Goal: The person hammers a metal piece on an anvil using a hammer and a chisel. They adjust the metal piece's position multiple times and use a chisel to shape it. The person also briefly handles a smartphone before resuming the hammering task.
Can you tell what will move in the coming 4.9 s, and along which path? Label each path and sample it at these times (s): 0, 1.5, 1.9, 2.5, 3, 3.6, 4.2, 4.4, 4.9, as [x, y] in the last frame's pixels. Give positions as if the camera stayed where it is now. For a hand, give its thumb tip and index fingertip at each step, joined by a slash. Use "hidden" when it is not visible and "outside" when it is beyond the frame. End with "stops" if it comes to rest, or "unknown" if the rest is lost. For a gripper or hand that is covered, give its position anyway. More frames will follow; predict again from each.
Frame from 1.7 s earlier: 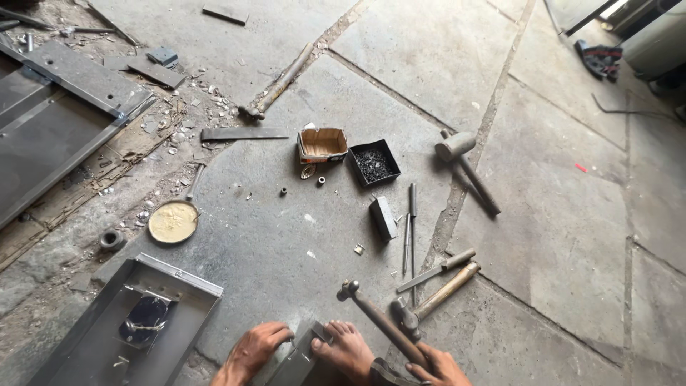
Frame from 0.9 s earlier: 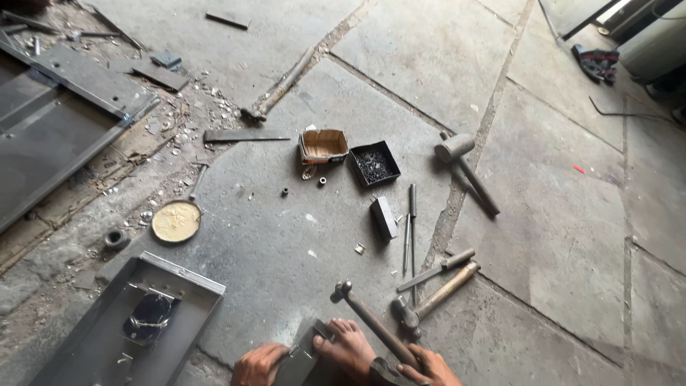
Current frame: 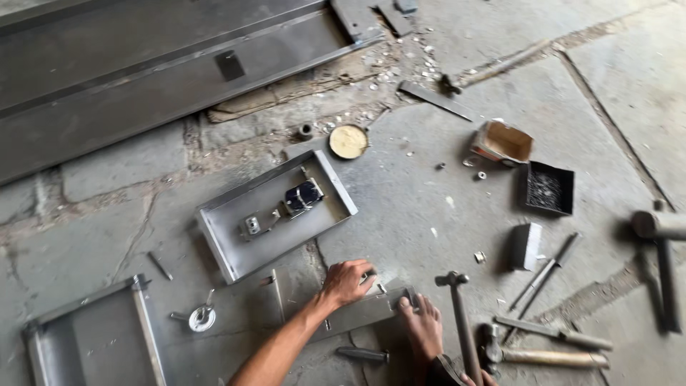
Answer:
ball-peen hammer with dark wooden handle: [464, 332] [470, 305] stops
L-shaped metal bolt plate with two pins: [348, 314] [358, 322] [366, 335] stops
black smartphone: hidden hidden hidden hidden hidden outside [304, 26] stops
left hand: [374, 281]/[371, 276] [379, 322]/[380, 289] [363, 282]/[365, 260] [363, 192]/[357, 178] [344, 7]/outside outside [288, 37]/[298, 42] [287, 28]/[289, 33] [298, 22]/[296, 29]
right hand: [404, 311]/[411, 294] [467, 253]/[449, 251] [415, 180]/[412, 178] [406, 115]/[412, 96] [399, 128]/[404, 109] [400, 131]/[404, 112] stops

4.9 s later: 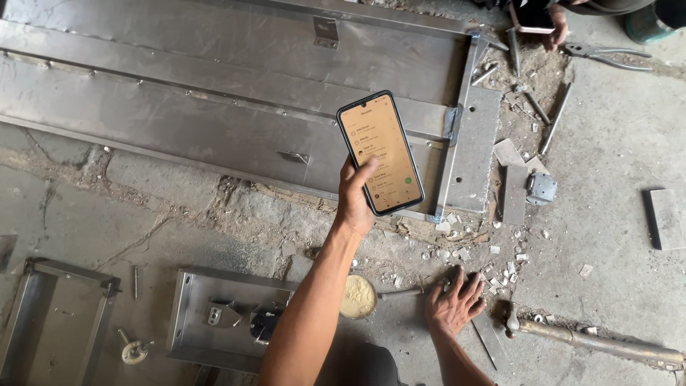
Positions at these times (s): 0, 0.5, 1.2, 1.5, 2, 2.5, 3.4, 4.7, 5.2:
black smartphone: [381, 153] [387, 70] [393, 25] [399, 1] hidden hidden hidden hidden hidden
left hand: [366, 160]/[376, 146] [350, 67]/[395, 53] [363, 22]/[395, 9] [379, 24]/[387, 24] [309, 310]/[319, 292] outside outside outside outside
right hand: [439, 284]/[464, 267] [434, 281]/[458, 265] [436, 276]/[459, 261] [441, 277]/[463, 261] [437, 290]/[463, 274] outside outside outside outside

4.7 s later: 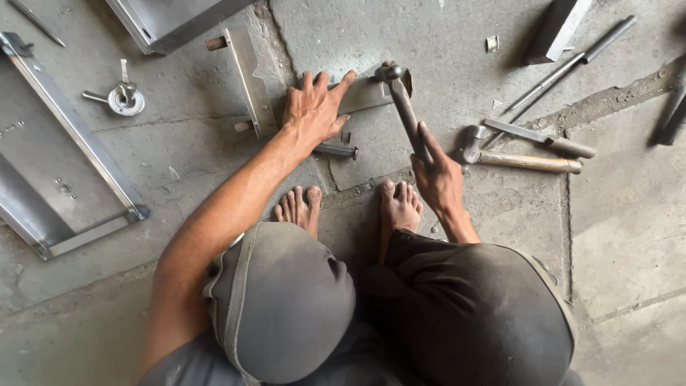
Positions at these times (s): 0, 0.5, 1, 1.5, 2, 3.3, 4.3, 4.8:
ball-peen hammer with dark wooden handle: [413, 131] [408, 127] [405, 131] [412, 131] [479, 123] [490, 76] [494, 91] [477, 151]
L-shaped metal bolt plate with two pins: [316, 104] [317, 101] [316, 101] [313, 101] [316, 115] [332, 109] [330, 106] [321, 120]
left hand: [347, 120]/[352, 72] [347, 118]/[351, 70] [346, 120]/[350, 72] [323, 121]/[346, 79] [324, 136]/[344, 93] [340, 122]/[348, 97] [335, 119]/[345, 97] [322, 141]/[354, 106]
right hand: [416, 161]/[429, 126] [413, 161]/[424, 126] [410, 160]/[419, 123] [414, 164]/[427, 128] [466, 131]/[465, 120] [440, 75]/[425, 67] [447, 89]/[434, 72] [470, 134]/[474, 122]

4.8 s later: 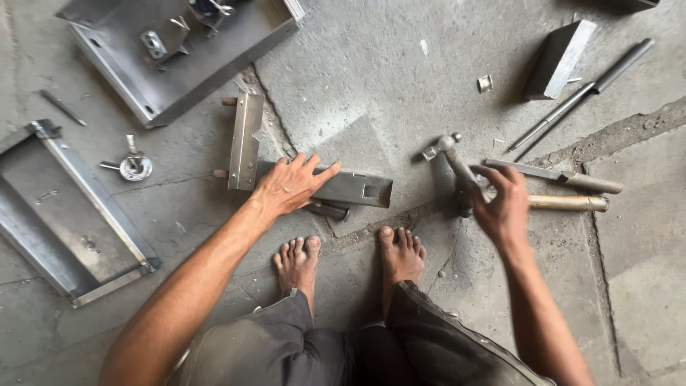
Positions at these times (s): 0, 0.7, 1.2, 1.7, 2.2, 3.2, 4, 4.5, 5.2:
ball-peen hammer with dark wooden handle: [475, 195] [451, 208] stops
L-shaped metal bolt plate with two pins: [300, 182] [187, 201] [231, 169] [242, 169] [245, 168] [233, 169] [234, 170] [217, 147] [224, 150]
long steel anvil block: hidden [384, 109] [416, 53] stops
flat file with wooden handle: [553, 175] [553, 175] [527, 168] [413, 168] [270, 169] [266, 163] [261, 173] hidden hidden
left hand: [311, 197]/[338, 162] [239, 177]/[206, 148] [251, 152]/[250, 128] [267, 147]/[256, 132] [268, 148]/[255, 141] [256, 156]/[248, 144] [252, 148]/[246, 129] [245, 139]/[238, 115] [251, 141]/[238, 116]
right hand: [462, 180]/[465, 167] [426, 108]/[406, 85] [536, 176]/[545, 172] [399, 222]/[397, 203] [311, 198]/[300, 167] [298, 182]/[282, 153] [297, 191]/[288, 168] [173, 96]/outside [146, 166]/outside

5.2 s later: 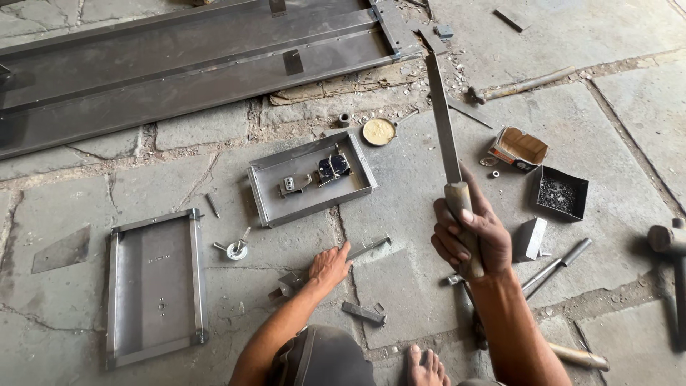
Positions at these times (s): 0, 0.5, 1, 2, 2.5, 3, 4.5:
L-shaped metal bolt plate with two pins: [330, 266] [330, 268] [334, 281] [338, 292] [336, 289] [333, 292] [327, 286]
flat file with wooden handle: [452, 169] [425, 202] [393, 284] [365, 254] [377, 276] [381, 270] [374, 258]
left hand: [351, 262]/[345, 244] [352, 261]/[345, 242] [354, 269]/[345, 254] [349, 275]/[350, 268] [346, 275]/[346, 264] [349, 278]/[342, 272] [342, 279]/[343, 264]
right hand: [467, 213]/[452, 159] [428, 236]/[422, 194] [396, 308]/[393, 278] [382, 288]/[376, 259] [383, 306]/[378, 270] [386, 292]/[381, 268] [380, 278]/[387, 266]

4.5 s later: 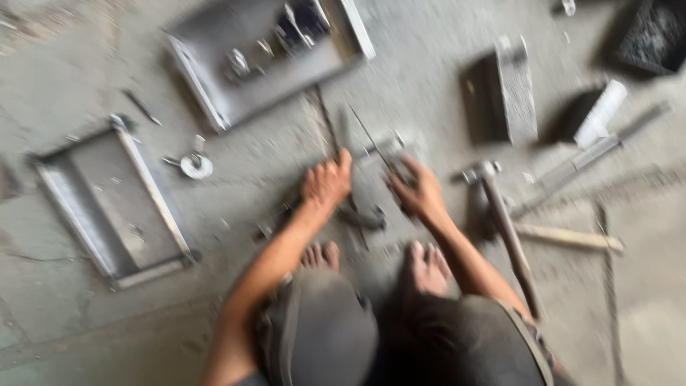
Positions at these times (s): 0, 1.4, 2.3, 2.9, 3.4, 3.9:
L-shaped metal bolt plate with two pins: [325, 182] [316, 183] [226, 301] [297, 208] [363, 139] [339, 141]
flat file with wooden handle: [382, 155] [607, 256] [590, 260] [579, 262] stops
open steel box with lock mechanism: [270, 51] [270, 51] [334, 102] [336, 196] [336, 196] [360, 169]
left hand: [342, 174]/[342, 155] [343, 182]/[332, 164] [258, 280]/[232, 266] [323, 200]/[319, 186] [333, 237]/[347, 229] [282, 193]/[279, 188]
right hand: [390, 180]/[398, 162] [562, 258]/[569, 251] [394, 140]/[381, 134] [372, 231]/[368, 169] [390, 168]/[381, 125] [368, 146]/[339, 118]

